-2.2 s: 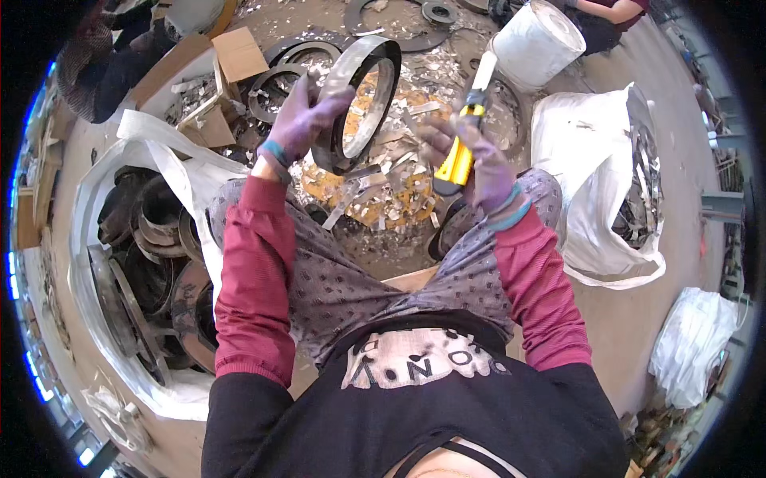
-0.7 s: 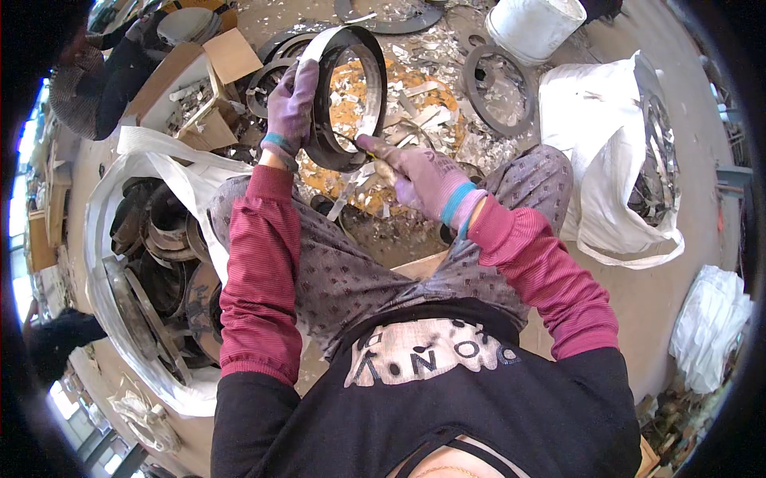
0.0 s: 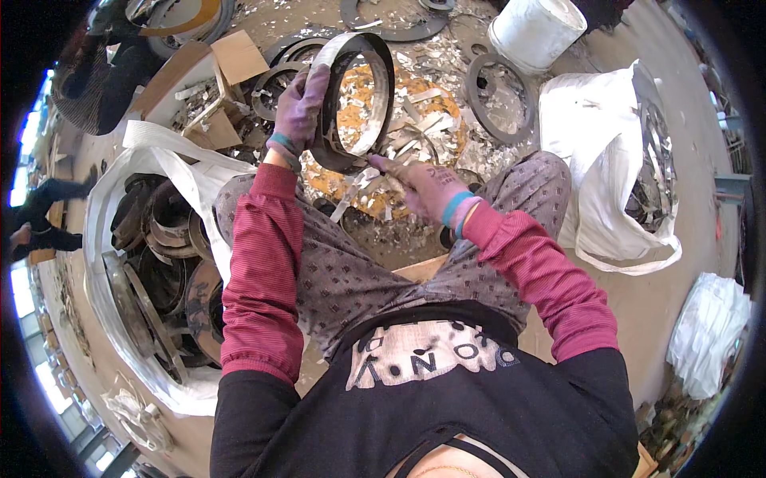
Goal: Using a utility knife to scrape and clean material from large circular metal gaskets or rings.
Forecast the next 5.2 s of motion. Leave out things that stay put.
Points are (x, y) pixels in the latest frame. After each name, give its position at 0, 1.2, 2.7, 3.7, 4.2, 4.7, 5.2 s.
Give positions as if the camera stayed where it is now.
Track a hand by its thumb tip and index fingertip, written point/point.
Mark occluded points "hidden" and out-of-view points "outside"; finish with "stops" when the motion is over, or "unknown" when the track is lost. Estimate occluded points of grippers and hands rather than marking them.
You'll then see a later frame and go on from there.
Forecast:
deep metal ring with shiny rim: (351, 102) (331, 103) stops
yellow and black utility knife: (381, 167) (373, 108) (365, 124) (348, 171) (358, 141) (359, 170) (366, 138)
left hand: (317, 71)/(327, 69) (305, 70)/(312, 76) (302, 68)/(311, 72) (298, 68)/(305, 70) (302, 64)/(308, 68) stops
right hand: (407, 191)/(378, 168) (378, 124)/(371, 95) (368, 143)/(362, 110) (367, 193)/(343, 161) (385, 172)/(356, 124) (370, 190)/(354, 163) (377, 160)/(366, 128)

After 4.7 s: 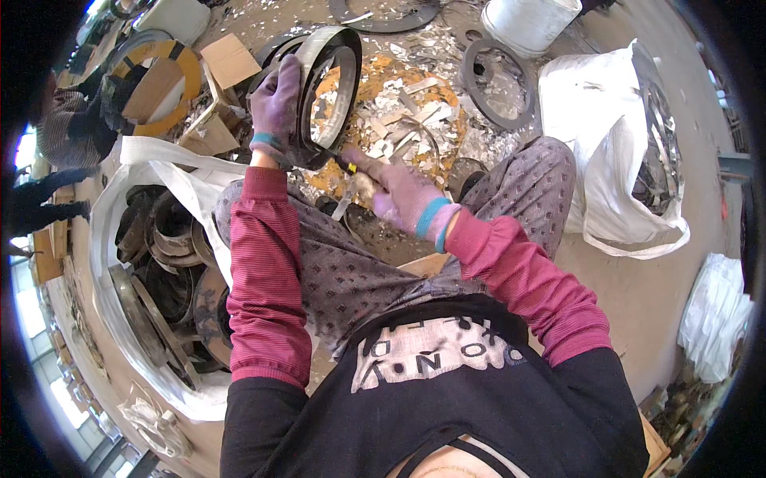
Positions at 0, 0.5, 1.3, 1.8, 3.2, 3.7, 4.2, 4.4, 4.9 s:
yellow and black utility knife: (354, 168) (359, 135) (359, 150) (358, 170) (358, 169) (350, 156) (397, 168) (388, 175) (343, 153)
left hand: (285, 60)/(299, 67) (286, 64)/(297, 70) (285, 59)/(299, 64) (288, 66)/(294, 65) (304, 69)/(297, 71) (289, 74)/(283, 70) (302, 67)/(295, 73) (292, 67)/(290, 71) (289, 65)/(290, 72)
right hand: (368, 188)/(350, 162) (372, 157)/(358, 125) (377, 171)/(358, 142) (381, 190)/(355, 157) (389, 189)/(356, 154) (371, 175)/(342, 144) (418, 181)/(390, 161) (413, 195)/(391, 169) (354, 168)/(340, 144)

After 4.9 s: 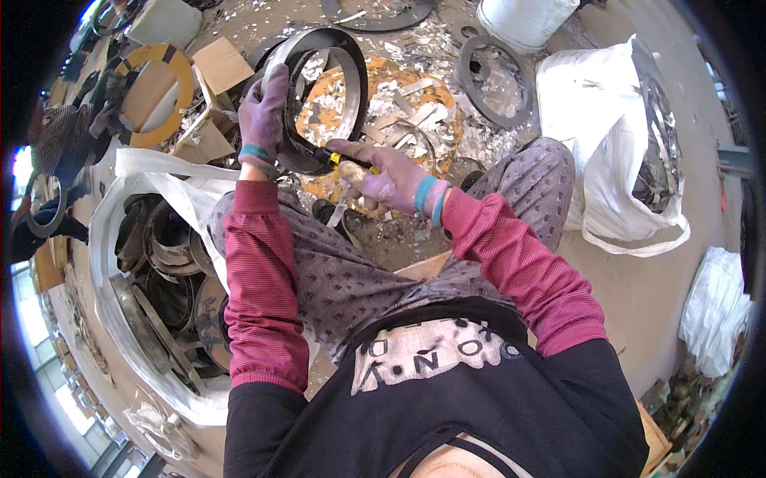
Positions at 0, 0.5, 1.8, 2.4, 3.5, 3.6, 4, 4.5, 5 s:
yellow and black utility knife: (339, 160) (386, 182) (351, 130) (355, 156) (349, 158) (353, 172) (356, 172) (358, 170) (364, 159)
left hand: (281, 70)/(283, 77) (278, 72)/(282, 75) (273, 75)/(283, 73) (280, 72)/(285, 66) (272, 73)/(281, 68) (270, 73)/(282, 70) (266, 76)/(272, 70) (262, 75)/(270, 70) (289, 90)/(288, 90)
right hand: (351, 176)/(336, 151) (398, 190)/(376, 176) (380, 159)/(352, 124) (374, 173)/(358, 151) (377, 168)/(355, 143) (378, 177)/(356, 153) (374, 183)/(352, 156) (391, 179)/(353, 153) (389, 176)/(364, 151)

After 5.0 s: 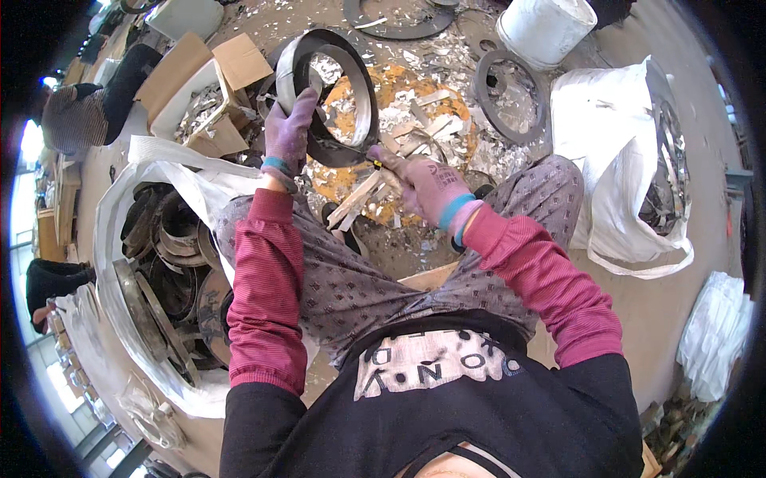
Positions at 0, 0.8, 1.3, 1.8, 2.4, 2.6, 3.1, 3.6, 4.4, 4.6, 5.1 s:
deep metal ring with shiny rim: (327, 98) (334, 105) (334, 102) (335, 103) (330, 103) (328, 104) (331, 110) (334, 109) (337, 108) (332, 112) (378, 100)
yellow and black utility knife: (379, 165) (365, 181) (370, 172) (361, 177) (373, 178) (378, 183) (384, 174) (379, 174) (396, 181) (384, 194) (465, 138)
left hand: (310, 91)/(308, 90) (312, 86)/(312, 89) (309, 79)/(311, 84) (301, 81)/(304, 82) (294, 77)/(300, 78) (302, 80)/(303, 80) (310, 80)/(312, 82) (314, 75)/(312, 80) (317, 83)/(322, 78) (320, 96)/(323, 96) (390, 160)/(384, 124)
right hand: (403, 183)/(380, 157) (394, 203)/(365, 169) (387, 194)/(361, 158) (390, 198)/(360, 165) (406, 204)/(372, 165) (414, 203)/(379, 166) (425, 199)/(389, 174) (414, 200)/(378, 165) (424, 195)/(392, 168) (419, 201)/(387, 177) (465, 167)/(467, 131)

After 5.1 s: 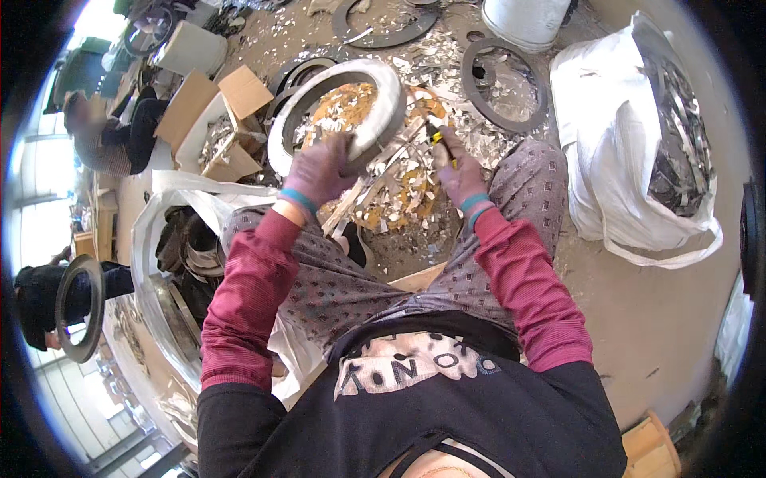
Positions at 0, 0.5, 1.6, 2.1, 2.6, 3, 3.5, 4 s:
deep metal ring with shiny rim: (336, 119) (356, 144) (237, 134) (272, 141) (278, 144) (278, 145) (238, 134) (217, 136)
yellow and black utility knife: (438, 139) (452, 128) (396, 104) (414, 122) (374, 127) (400, 130) (409, 142) (410, 167)
left hand: (356, 172)/(346, 141) (374, 185)/(361, 158) (197, 205)/(201, 173) (233, 194)/(238, 162) (247, 191)/(249, 159) (248, 186)/(250, 160) (185, 189)/(194, 162) (177, 217)/(178, 179)
right hand: (442, 168)/(439, 131) (449, 157)/(460, 124) (402, 134)/(401, 84) (421, 140)/(418, 104) (390, 144)/(385, 115) (409, 159)/(402, 123) (419, 181)/(416, 135) (424, 206)/(412, 153)

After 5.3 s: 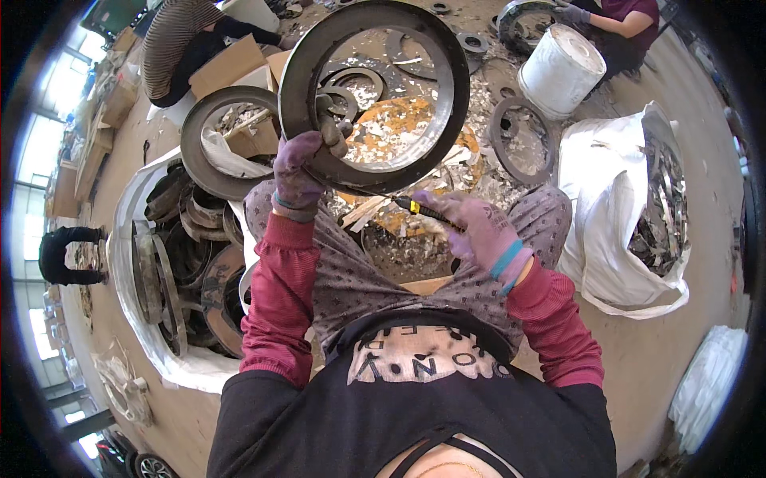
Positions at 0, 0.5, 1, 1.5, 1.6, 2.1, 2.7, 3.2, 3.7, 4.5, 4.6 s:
deep metal ring with shiny rim: (375, 98) (253, 95) (177, 321) (219, 326) (223, 326) hidden hidden hidden hidden hidden hidden
yellow and black utility knife: (414, 207) (479, 166) (457, 173) (453, 183) (458, 185) (476, 195) (467, 198) (480, 211) (471, 196) (517, 156) (522, 138)
wide dark metal ring: (239, 143) (239, 143) (239, 143) (239, 143) (239, 143) (240, 148) (237, 139) (252, 130) (233, 74) (350, 76) (370, 73)
left hand: (308, 143)/(317, 112) (242, 108)/(245, 96) (173, 312)/(171, 312) (254, 318)/(227, 309) (236, 299)/(212, 293) (212, 182)/(201, 195) (215, 165)/(210, 167) (228, 133)/(231, 132) (165, 79)/(181, 73) (293, 41)/(309, 29) (305, 41)/(322, 25)
right hand: (440, 226)/(419, 198) (482, 193)/(480, 165) (464, 189)/(467, 161) (460, 197)/(461, 170) (466, 197)/(467, 173) (480, 206)/(483, 187) (472, 208)/(478, 191) (484, 222)/(489, 207) (478, 216)/(479, 196) (505, 181)/(511, 159) (505, 161)/(509, 142)

